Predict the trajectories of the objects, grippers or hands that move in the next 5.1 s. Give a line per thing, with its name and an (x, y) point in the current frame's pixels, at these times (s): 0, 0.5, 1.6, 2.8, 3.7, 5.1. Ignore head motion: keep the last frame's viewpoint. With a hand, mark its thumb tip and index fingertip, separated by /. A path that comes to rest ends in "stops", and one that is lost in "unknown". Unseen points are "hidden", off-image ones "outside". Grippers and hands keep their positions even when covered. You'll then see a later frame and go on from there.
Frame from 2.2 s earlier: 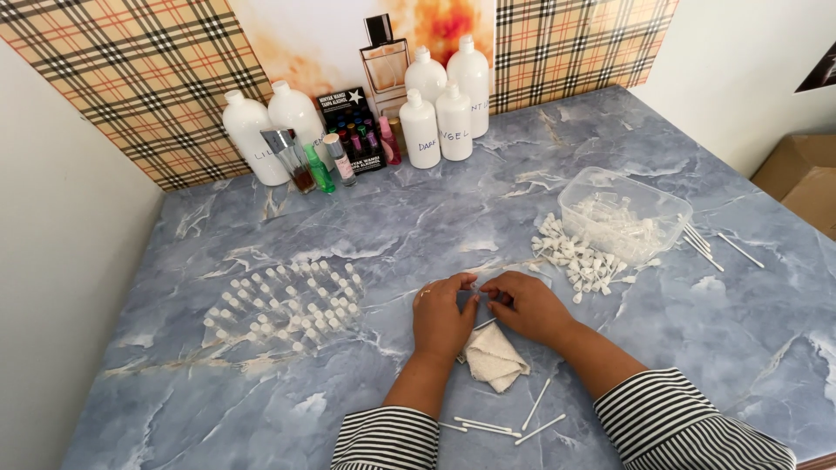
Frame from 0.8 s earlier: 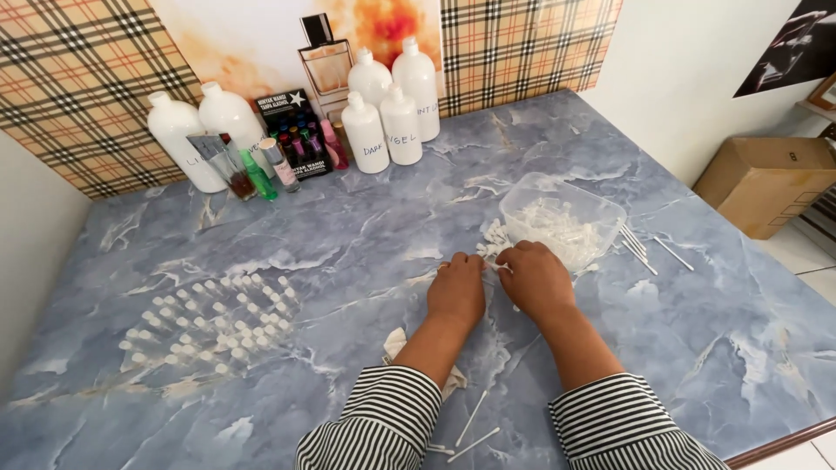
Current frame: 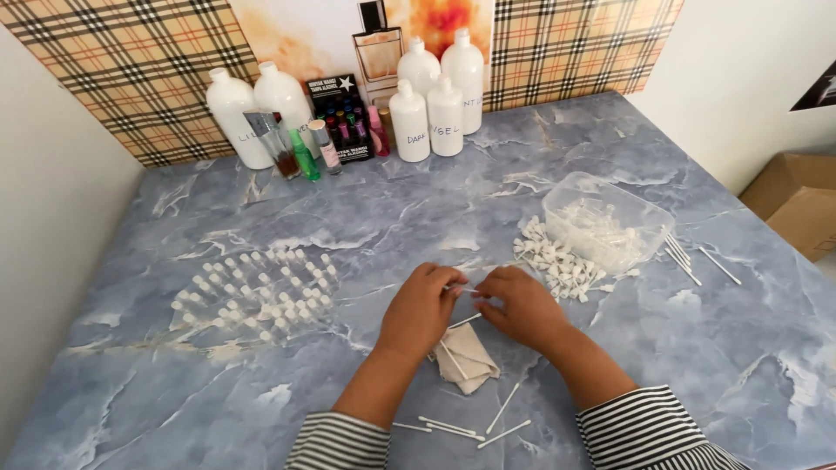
cream cloth: (465, 358) (465, 358) (465, 358) (465, 358) (468, 334) (475, 343)
white applicator cap: (464, 289) (410, 291) (420, 303) (402, 296) (445, 322) (446, 320)
white cotton swab: (464, 321) (454, 313) (447, 306) (455, 317) hidden hidden
left hand: (459, 289)/(461, 282) (409, 291)/(416, 288) (424, 302)/(430, 299) (400, 296)/(408, 292) (447, 325)/(445, 317) (449, 321)/(445, 319)
right hand: (479, 304)/(479, 296) (474, 306)/(472, 311) (457, 310)/(456, 309) (465, 321)/(462, 310) (471, 310)/(460, 311) (461, 324)/(456, 322)

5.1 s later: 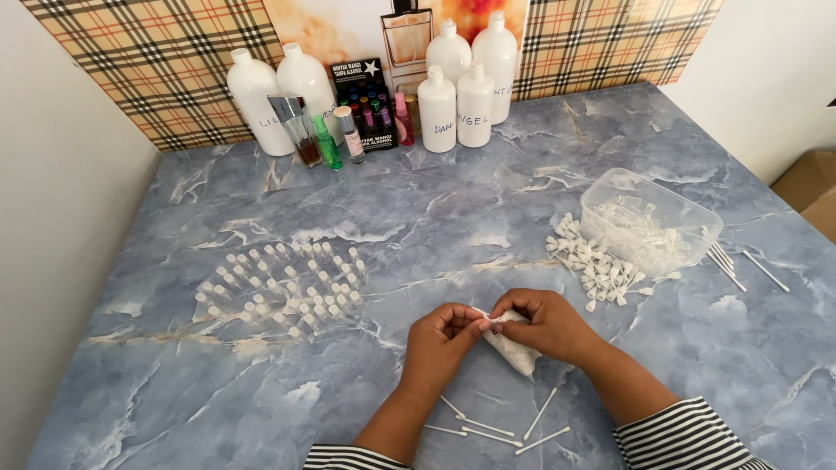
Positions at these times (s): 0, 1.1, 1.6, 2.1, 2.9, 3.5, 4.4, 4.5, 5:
cream cloth: (513, 345) (507, 341) (501, 356) stops
white applicator cap: (485, 321) (474, 315) (471, 309) (483, 281) (463, 274) (485, 262) (470, 271) stops
left hand: (488, 323)/(483, 319) (474, 320)/(469, 289) (472, 315)/(464, 303) (453, 286)/(450, 268) (458, 281)/(452, 273) (460, 285)/(460, 267) stops
right hand: (497, 324)/(491, 322) (493, 318)/(490, 312) (479, 335)/(476, 306) (490, 292)/(481, 271) (471, 281)/(461, 265) (481, 270)/(481, 252) (472, 274)/(469, 266) (471, 276)/(469, 267) (464, 286)/(466, 262)

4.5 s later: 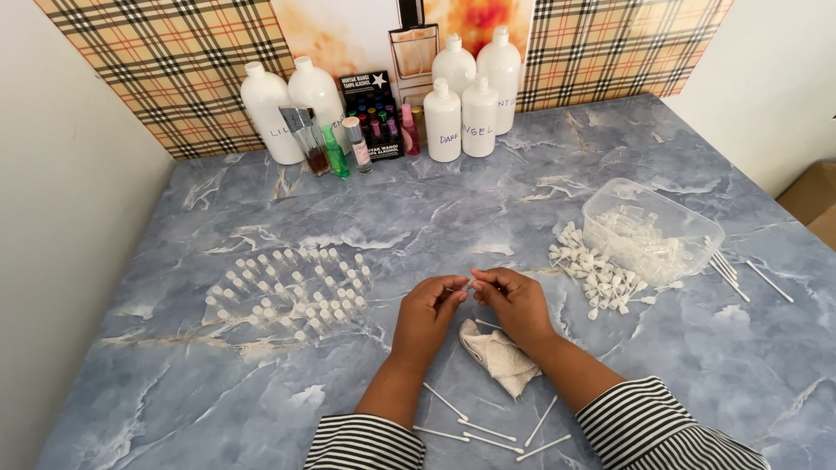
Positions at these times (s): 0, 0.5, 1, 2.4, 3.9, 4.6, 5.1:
white applicator cap: (472, 278) (468, 276) (472, 277) (469, 277) (370, 283) stops
small clear vial: (466, 286) (462, 284) (460, 284) (464, 288) (371, 291) stops
left hand: (464, 292)/(465, 279) (462, 289)/(461, 278) (459, 294)/(461, 275) (466, 296)/(460, 276) (421, 334)/(383, 294) (418, 332)/(392, 285) (450, 332)/(444, 293)
right hand: (473, 283)/(472, 275) (467, 293)/(468, 270) (479, 281)/(477, 266) (474, 284)/(474, 276) (385, 295)/(378, 284) (411, 276)/(405, 263) (507, 315)/(501, 303)

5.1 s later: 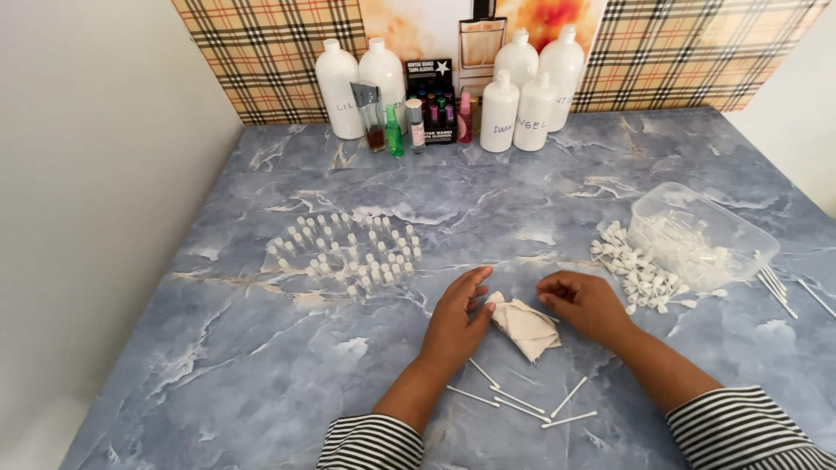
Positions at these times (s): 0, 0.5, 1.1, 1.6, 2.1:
left hand: (490, 305)/(489, 268) (508, 299)/(507, 269) (512, 314)/(520, 293) stops

